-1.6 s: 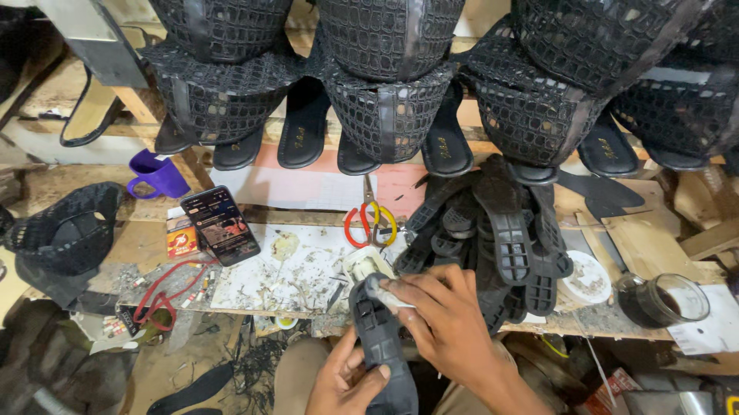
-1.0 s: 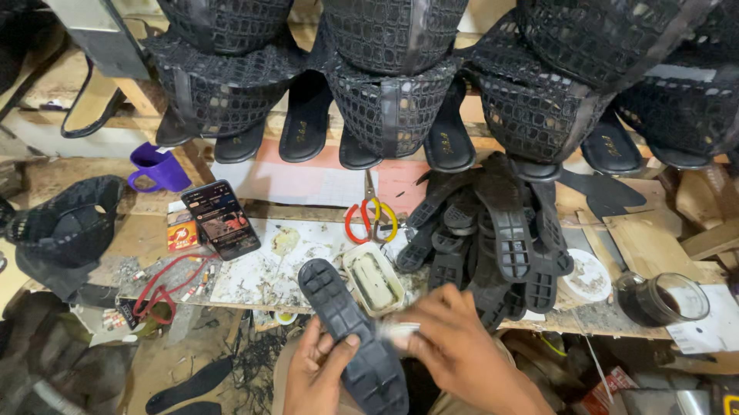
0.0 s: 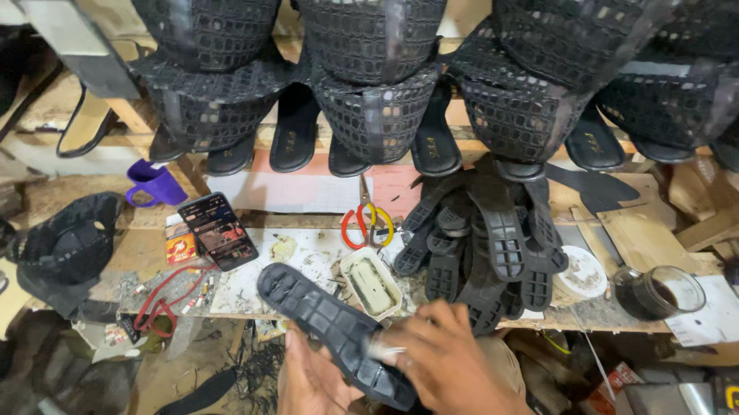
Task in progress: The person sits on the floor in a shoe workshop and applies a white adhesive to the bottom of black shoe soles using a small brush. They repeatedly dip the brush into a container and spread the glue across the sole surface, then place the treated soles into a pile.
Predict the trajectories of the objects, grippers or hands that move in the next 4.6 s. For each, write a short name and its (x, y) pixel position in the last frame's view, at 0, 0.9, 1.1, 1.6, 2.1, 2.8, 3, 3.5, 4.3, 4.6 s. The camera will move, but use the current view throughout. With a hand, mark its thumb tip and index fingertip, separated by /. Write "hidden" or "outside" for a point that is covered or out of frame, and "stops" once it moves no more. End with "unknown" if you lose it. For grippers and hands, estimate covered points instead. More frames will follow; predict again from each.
small cloth-wrapped glue brush: (383, 349) (385, 376) (409, 337) (383, 380) (436, 334) (397, 386) (417, 336) (393, 349) (461, 305) (448, 304)
black rubber shoe sole: (335, 334) (345, 336) (328, 332) (337, 327) (315, 331) (341, 332) (365, 335) (391, 339) (177, 407) outside
left hand: (299, 334)/(319, 297) (294, 340)/(331, 303) (280, 344)/(307, 298) (282, 340)/(321, 295) (257, 344)/(286, 290) (300, 353)/(328, 302) (363, 360)/(342, 309) (402, 381)/(378, 331) (176, 414)/(151, 397) outside
right hand: (397, 360)/(377, 337) (413, 374)/(388, 354) (419, 360)/(407, 333) (408, 382)/(391, 357) (433, 354)/(430, 332) (417, 381)/(395, 361) (427, 356)/(425, 328) (412, 354)/(400, 331) (458, 318)/(457, 301) (448, 318)/(446, 298)

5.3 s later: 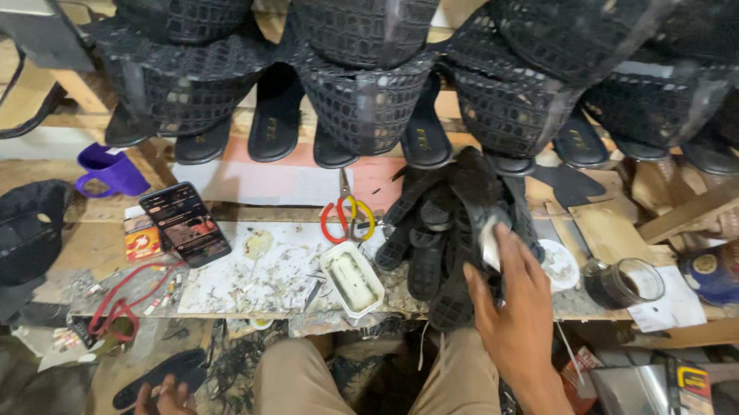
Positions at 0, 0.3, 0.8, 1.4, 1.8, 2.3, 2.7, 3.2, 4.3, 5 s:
small cloth-wrapped glue brush: (491, 242) (514, 224) (387, 331) (356, 272) (371, 286) (363, 308) (371, 308) (358, 336) (399, 310) (370, 335)
black rubber shoe sole: (480, 207) (484, 209) (325, 328) (316, 358) (338, 348) (359, 352) (363, 357) (361, 361) (340, 322) (326, 318)
left hand: (157, 370)/(148, 368) (254, 348)/(250, 325) (318, 327)/(317, 301) (324, 371)/(304, 334) (343, 358)/(322, 316) (362, 362)/(334, 308) (367, 368)/(342, 317) (370, 372)/(349, 315) (359, 353)/(342, 309) (336, 344)/(327, 306)
right hand: (469, 278)/(496, 235) (477, 267)/(525, 217) (391, 386)/(395, 311) (358, 283)/(358, 270) (368, 302)/(366, 285) (364, 333)/(357, 300) (371, 327)/(368, 297) (373, 339)/(356, 307) (391, 321)/(393, 297) (382, 350)/(364, 326)

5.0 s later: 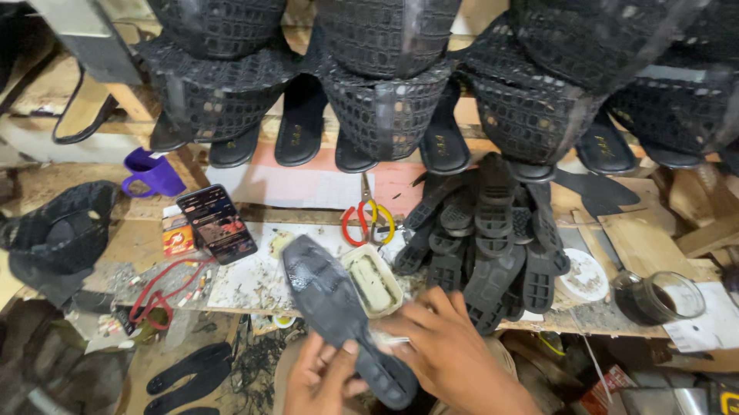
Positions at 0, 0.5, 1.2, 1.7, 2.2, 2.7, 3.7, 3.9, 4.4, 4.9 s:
small cloth-wrapped glue brush: (386, 338) (381, 331) (389, 344) (440, 330) (461, 335) (423, 336) (426, 315) (421, 321) (401, 339) (398, 371)
black rubber shoe sole: (344, 319) (329, 311) (296, 308) (364, 277) (355, 340) (396, 351) (382, 343) (379, 349) (377, 355) (333, 342)
left hand: (352, 346)/(345, 308) (346, 333)/(329, 298) (317, 322)/(296, 294) (347, 358)/(315, 308) (378, 344)/(330, 310) (395, 349)/(378, 307) (389, 343)/(371, 304) (391, 367)/(368, 315) (375, 357)/(355, 311) (341, 338)/(317, 307)
right hand: (397, 353)/(379, 328) (399, 349)/(378, 318) (397, 365)/(388, 331) (432, 341)/(438, 316) (444, 351)/(462, 314) (425, 349)/(420, 309) (420, 327)/(426, 301) (416, 335)/(415, 306) (416, 365)/(397, 332) (408, 381)/(399, 348)

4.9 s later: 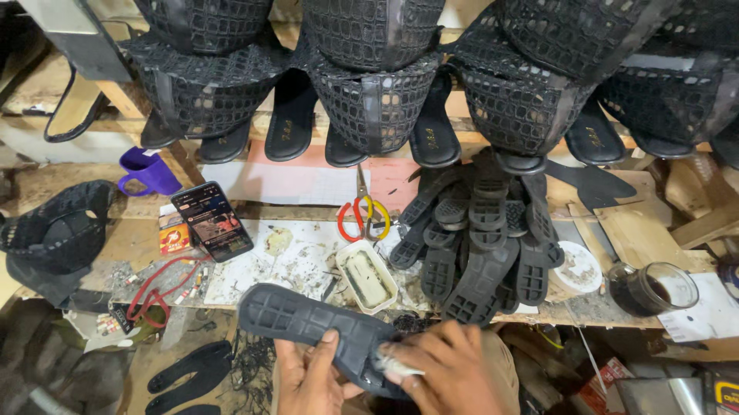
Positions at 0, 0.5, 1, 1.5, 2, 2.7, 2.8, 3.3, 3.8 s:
small cloth-wrapped glue brush: (393, 364) (385, 372) (390, 344) (404, 385) (390, 363) (434, 355) (425, 365) (415, 355) (422, 362)
black rubber shoe sole: (329, 337) (347, 333) (373, 350) (330, 341) (336, 343) (290, 339) (313, 342) (358, 349) (372, 356)
left hand: (336, 332)/(312, 302) (313, 332)/(363, 315) (336, 340)/(375, 323) (283, 335)/(312, 292) (309, 345)/(307, 298) (307, 336)/(254, 290) (313, 343)/(266, 299) (344, 340)/(342, 305) (339, 364)/(368, 323)
right hand: (403, 374)/(393, 341) (404, 377)/(387, 347) (415, 366)/(387, 336) (426, 386)/(390, 362) (407, 385)/(388, 352) (425, 373)/(421, 349) (426, 372)/(425, 347) (415, 382)/(408, 351) (417, 379)/(407, 345)

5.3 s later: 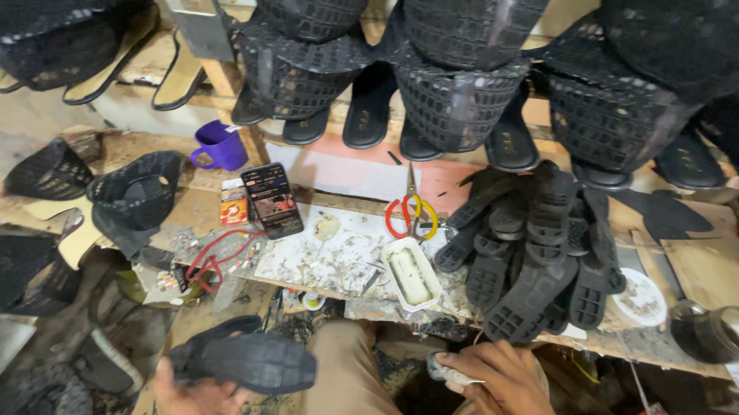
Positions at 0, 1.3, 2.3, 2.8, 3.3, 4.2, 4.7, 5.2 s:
small cloth-wrapped glue brush: (448, 371) (560, 259) (564, 268) (572, 334) (418, 271) (414, 305) (447, 298) (438, 297)
black rubber shoe sole: (242, 362) (222, 355) stops
black rubber shoe sole: hidden (555, 209) (535, 239) (474, 306) (355, 341) (405, 327) (414, 338) (416, 346)
right hand: (462, 390)/(447, 356) (543, 285)/(564, 249) (547, 301)/(578, 254) (550, 347)/(554, 318) (420, 282)/(420, 266) (420, 321)/(417, 293) (441, 315)/(448, 290) (438, 319)/(436, 286)

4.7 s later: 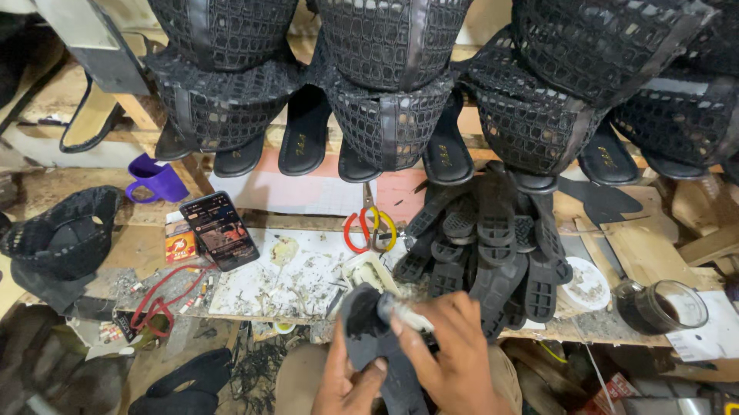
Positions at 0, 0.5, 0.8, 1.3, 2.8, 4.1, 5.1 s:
small cloth-wrapped glue brush: (401, 314) (390, 315) (382, 324) (379, 349) (398, 344) (383, 356) (416, 335)
black rubber shoe sole: (379, 354) (382, 362) (382, 362) (379, 356) (349, 331) (327, 323) (280, 321)
left hand: (379, 365)/(351, 309) (384, 378)/(360, 319) (383, 375)/(358, 311) (385, 386)/(363, 317) (357, 346)/(343, 305) (349, 338)/(320, 300) (342, 341)/(270, 306)
right hand: (397, 332)/(401, 306) (393, 337)/(387, 306) (398, 342)/(387, 310) (403, 359)/(381, 326) (406, 355)/(395, 327) (409, 374)/(392, 342) (418, 365)/(419, 338)

